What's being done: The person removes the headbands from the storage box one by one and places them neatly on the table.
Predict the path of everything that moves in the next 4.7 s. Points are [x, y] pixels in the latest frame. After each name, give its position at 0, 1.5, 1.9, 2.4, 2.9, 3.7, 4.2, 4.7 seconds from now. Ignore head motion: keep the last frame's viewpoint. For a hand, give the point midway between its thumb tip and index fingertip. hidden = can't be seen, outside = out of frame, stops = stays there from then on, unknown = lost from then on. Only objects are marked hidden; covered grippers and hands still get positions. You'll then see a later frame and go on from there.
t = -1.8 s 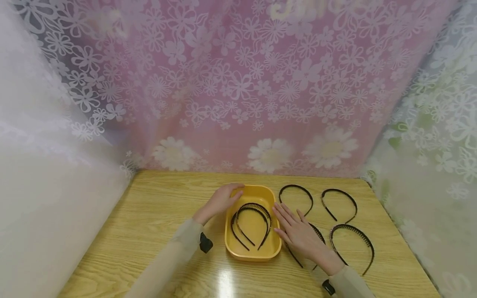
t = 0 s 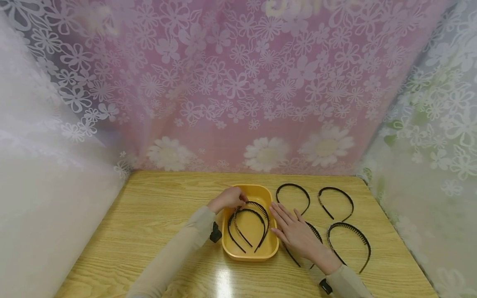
black toothed headband: [252, 221] [246, 210] [240, 209] [231, 207] [219, 206] [200, 211] [187, 211] [168, 208]
left hand: [251, 203] [243, 191] [239, 189] [229, 187] [217, 187] [198, 192] [183, 195] [165, 194]

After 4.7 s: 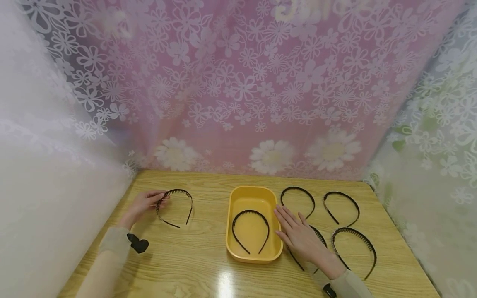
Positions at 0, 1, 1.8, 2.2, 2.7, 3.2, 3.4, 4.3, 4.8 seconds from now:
black toothed headband: [174, 207] [160, 212] [157, 215] stops
left hand: [171, 193] [161, 194] [161, 197] [161, 197] [158, 191] [163, 181] [168, 179] [194, 179] [214, 182]

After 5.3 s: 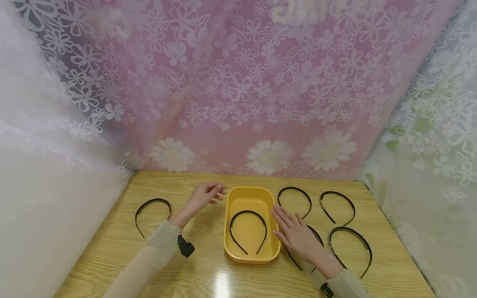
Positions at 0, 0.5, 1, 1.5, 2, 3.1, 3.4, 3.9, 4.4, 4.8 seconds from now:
left hand: [229, 187] [247, 194] [257, 201] [258, 207] [259, 212] [261, 212] [261, 211] [258, 212] [257, 211] [255, 205]

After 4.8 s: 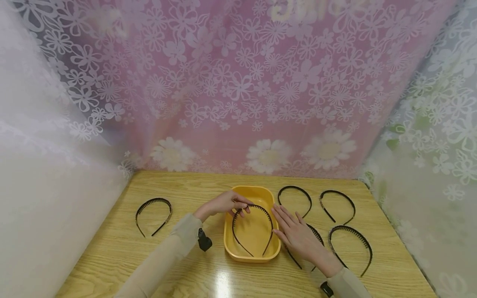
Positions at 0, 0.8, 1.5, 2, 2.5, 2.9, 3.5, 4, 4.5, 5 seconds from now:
black toothed headband: [253, 228] [248, 215] [232, 207] [215, 204] [203, 203] [199, 209] [200, 216] stops
left hand: [255, 204] [248, 192] [230, 186] [214, 183] [201, 184] [199, 188] [204, 196] [208, 198] stops

